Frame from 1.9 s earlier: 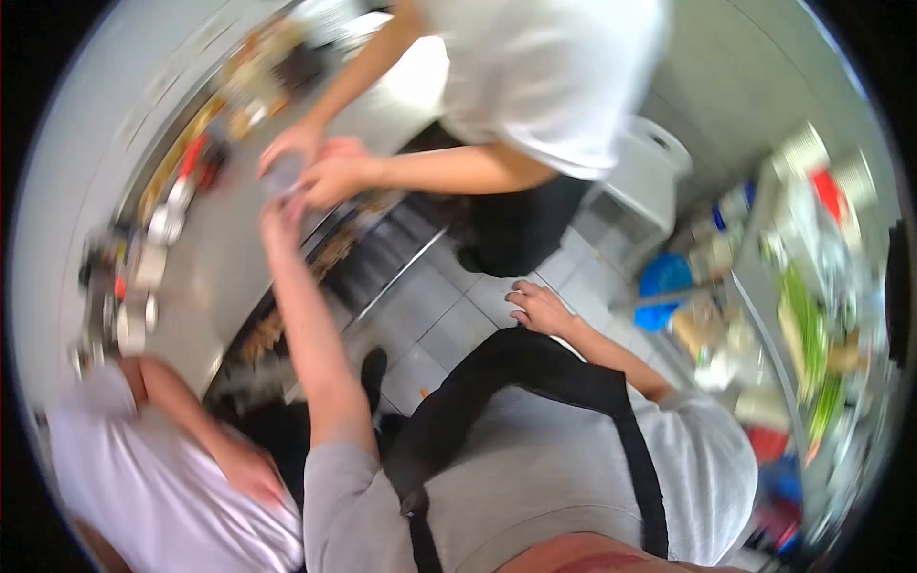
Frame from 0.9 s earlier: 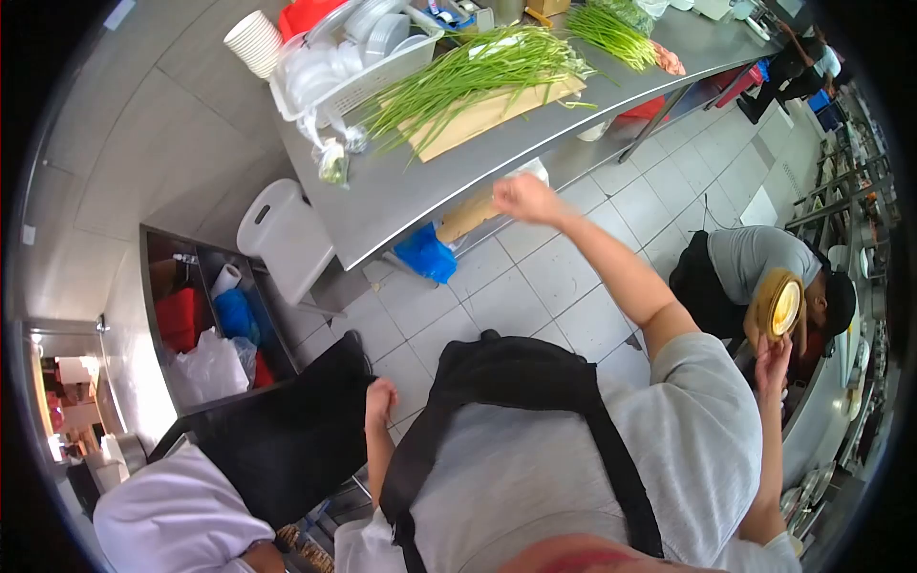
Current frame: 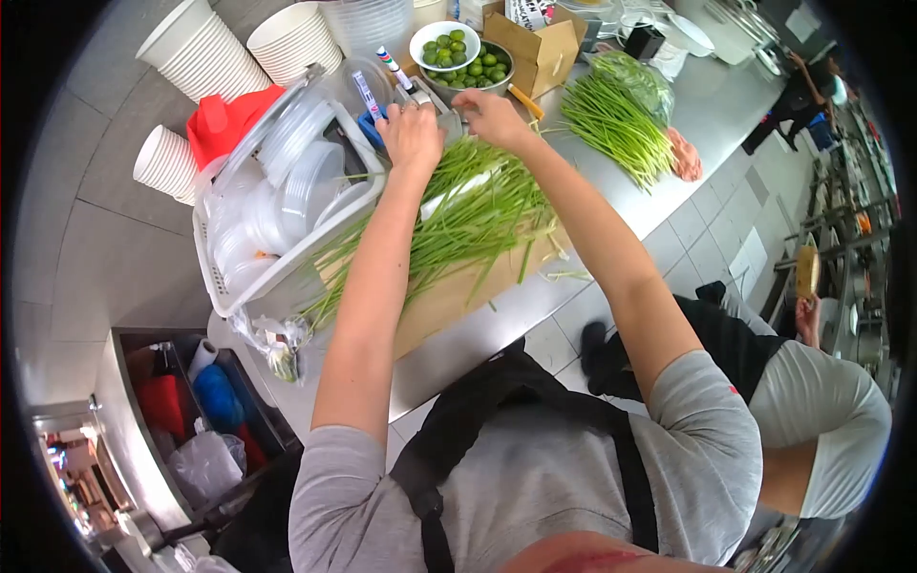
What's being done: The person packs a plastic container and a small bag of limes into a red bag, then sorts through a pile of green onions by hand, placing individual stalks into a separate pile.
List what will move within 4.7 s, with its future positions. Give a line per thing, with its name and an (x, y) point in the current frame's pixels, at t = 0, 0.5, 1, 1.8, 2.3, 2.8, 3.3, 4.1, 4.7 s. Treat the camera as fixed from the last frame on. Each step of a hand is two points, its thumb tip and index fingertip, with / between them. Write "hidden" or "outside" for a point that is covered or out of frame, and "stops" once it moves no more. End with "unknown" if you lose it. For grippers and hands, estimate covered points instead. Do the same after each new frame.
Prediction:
strip of clear tape: hidden (462, 82) (447, 105) (589, 185) (591, 162) (565, 173) (467, 258) (353, 362) (345, 365)
left hand: (439, 127)/(430, 109) (438, 122)/(425, 101) (441, 122)/(423, 115) (455, 104)/(464, 90) (446, 121)/(455, 118) (459, 115)/(463, 112) unknown
right hand: (466, 109)/(455, 97) (475, 87)/(478, 77) (452, 100)/(448, 89) (594, 179)/(596, 169) (590, 153)/(594, 146) (565, 164)/(568, 156) unknown

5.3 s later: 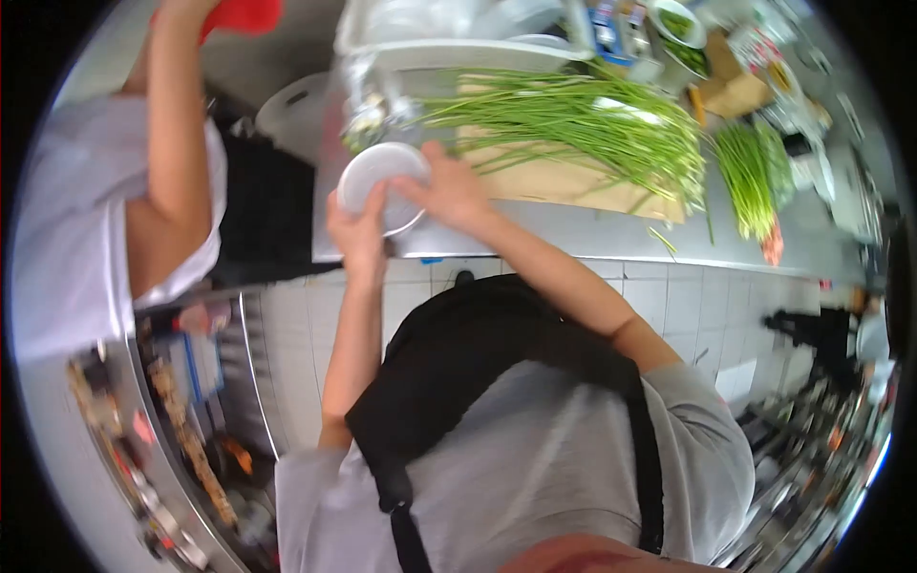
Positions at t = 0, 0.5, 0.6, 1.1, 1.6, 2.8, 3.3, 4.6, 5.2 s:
white lidded round container: (384, 189) (388, 189) (387, 185) (385, 183) (387, 181) (387, 169) (480, 58) (373, 180) (368, 185)
left hand: (380, 180)/(359, 173) (386, 174)/(350, 160) (384, 170)/(351, 158) (379, 168)/(353, 160) (336, 182)/(329, 169) (344, 187)/(345, 162) (351, 192)/(362, 201) (363, 242)/(359, 221) (385, 276)/(389, 268)
right hand: (394, 175)/(425, 158) (663, 46)/(657, 50) (657, 46)/(649, 54) (643, 61)/(643, 68) (591, 30)/(582, 26) (413, 150)/(413, 142) (527, 33)/(496, 45) (391, 141)/(403, 143) (389, 98)/(396, 86)

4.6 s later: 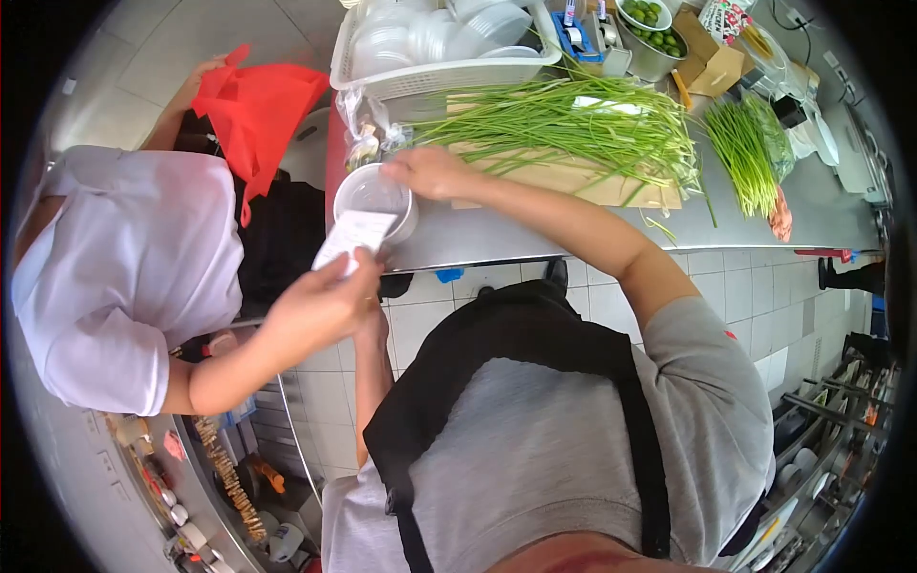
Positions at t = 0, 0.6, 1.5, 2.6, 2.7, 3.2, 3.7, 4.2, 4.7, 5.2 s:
small clear bag of limes: (362, 143) (361, 144) (376, 174) (372, 204) stops
green onion stalk: hidden hidden hidden hidden hidden hidden hidden hidden (620, 74) (649, 80)
left hand: (367, 258)/(363, 240) (391, 288)/(395, 281) (374, 275)/(371, 262) (553, 260)/(558, 266) (594, 247)/(601, 251) (686, 217)/(688, 213) (630, 202)/(633, 191) (606, 164)/(613, 132) (612, 160)/(616, 128) (660, 93)/(661, 90)
right hand: (382, 165)/(397, 166) (381, 126)/(386, 114) (348, 139)/(356, 148) (781, 169)/(776, 169) (793, 193)/(793, 194) (755, 168)/(763, 151) (724, 130)/(730, 113) (647, 110)/(638, 106) (650, 83)/(650, 79) (672, 118)/(671, 112)

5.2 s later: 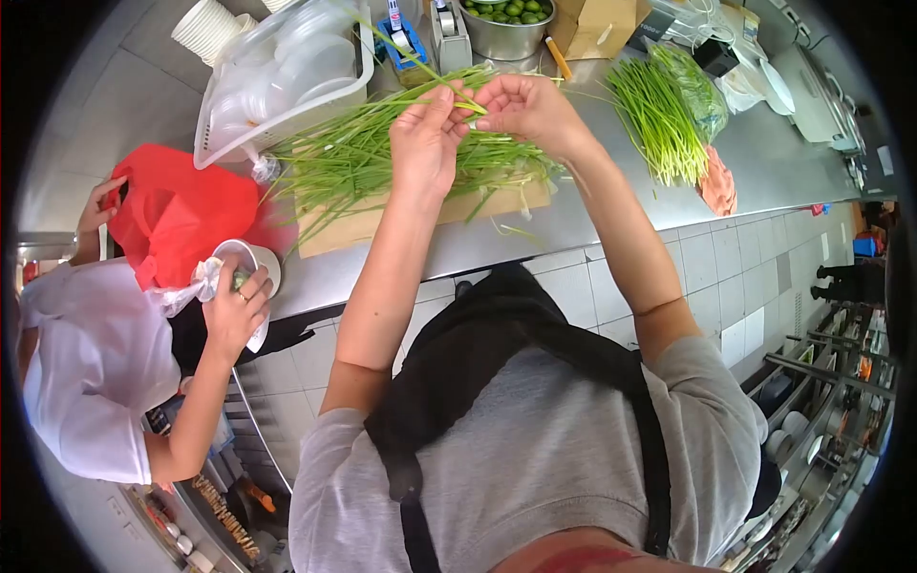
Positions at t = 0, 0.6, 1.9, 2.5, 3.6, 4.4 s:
large loose pile of green onions: (423, 150) (423, 150) (423, 150) (429, 142) (432, 133) (408, 146)
green onion stalk: (434, 76) (426, 136) (361, 200) (381, 218) (425, 130) hidden
left hand: (447, 87)/(457, 80) (405, 121)/(414, 119) (362, 205)/(368, 194) (379, 210)/(385, 200) (459, 114)/(467, 119) (397, 181)/(409, 178)
right hand: (478, 110)/(479, 102) (522, 105)/(524, 105) (528, 111)/(522, 101) (507, 146)/(495, 121) (507, 110)/(498, 96) (460, 177)/(434, 139)

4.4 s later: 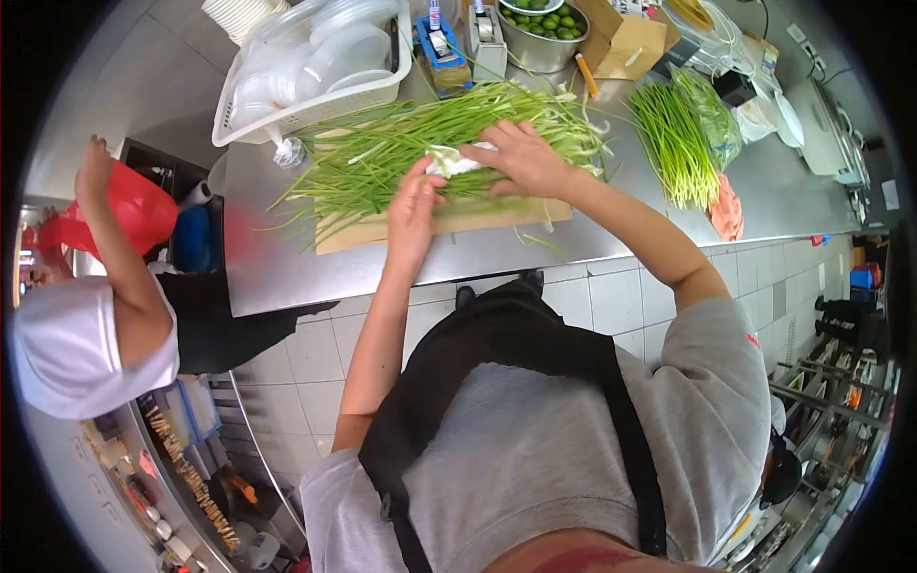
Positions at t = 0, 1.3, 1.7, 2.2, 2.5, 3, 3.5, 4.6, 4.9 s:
green onion stalk: hidden hidden hidden hidden (440, 169) (394, 162) (321, 188) (351, 212) (354, 203)
green onion stalk: hidden hidden hidden (543, 79) (483, 86) (402, 113) (324, 141) (414, 100) (392, 127)
left hand: (429, 180)/(440, 177) (455, 199)/(455, 195) (454, 214)/(453, 210) (436, 198)/(446, 192) (423, 130)/(439, 116) (410, 124)/(422, 114) (337, 160)/(343, 144) (330, 182)/(342, 170) (328, 174)/(344, 158)
right hand: (488, 181)/(467, 142) (551, 134)/(539, 133) (511, 122)/(507, 123) (586, 67)/(584, 60) (529, 109)/(532, 105) (443, 149)/(449, 141) (391, 171)/(388, 160) (463, 145)/(468, 144) (448, 156)/(453, 155)

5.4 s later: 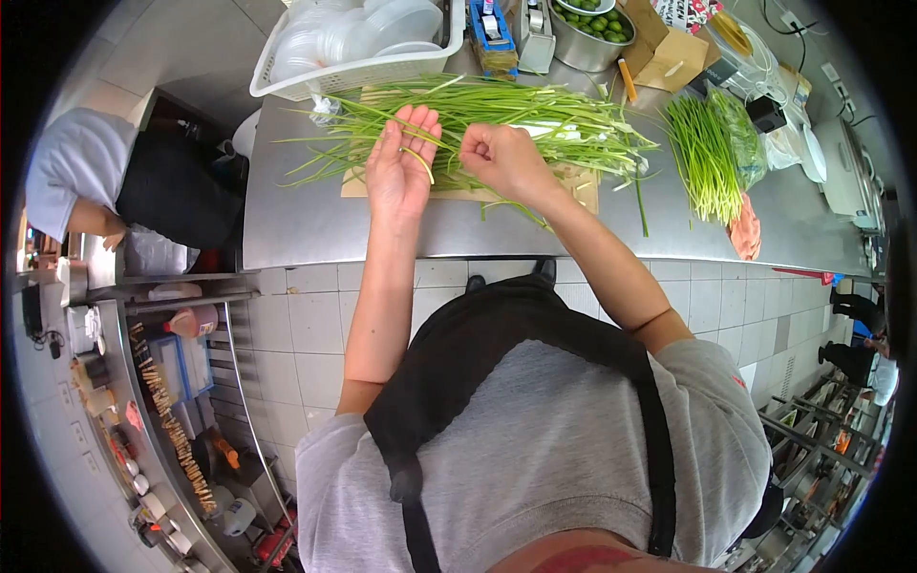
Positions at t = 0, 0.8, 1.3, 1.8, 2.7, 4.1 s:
green onion stalk: (405, 150) (341, 171) (394, 160) (394, 165) (390, 118) (444, 131)
green onion stalk: (418, 132) (343, 157) (395, 144) (394, 149) (378, 92) (444, 107)
left hand: (389, 118)/(408, 105) (336, 148)/(343, 137) (391, 136)/(409, 126) (390, 142)/(408, 132) (394, 90)/(413, 82) (459, 113)/(472, 110)
right hand: (469, 153)/(473, 152) (550, 77)/(542, 78) (555, 81)/(548, 77) (585, 44)/(574, 36) (605, 53)/(595, 49) (532, 62)/(528, 55)

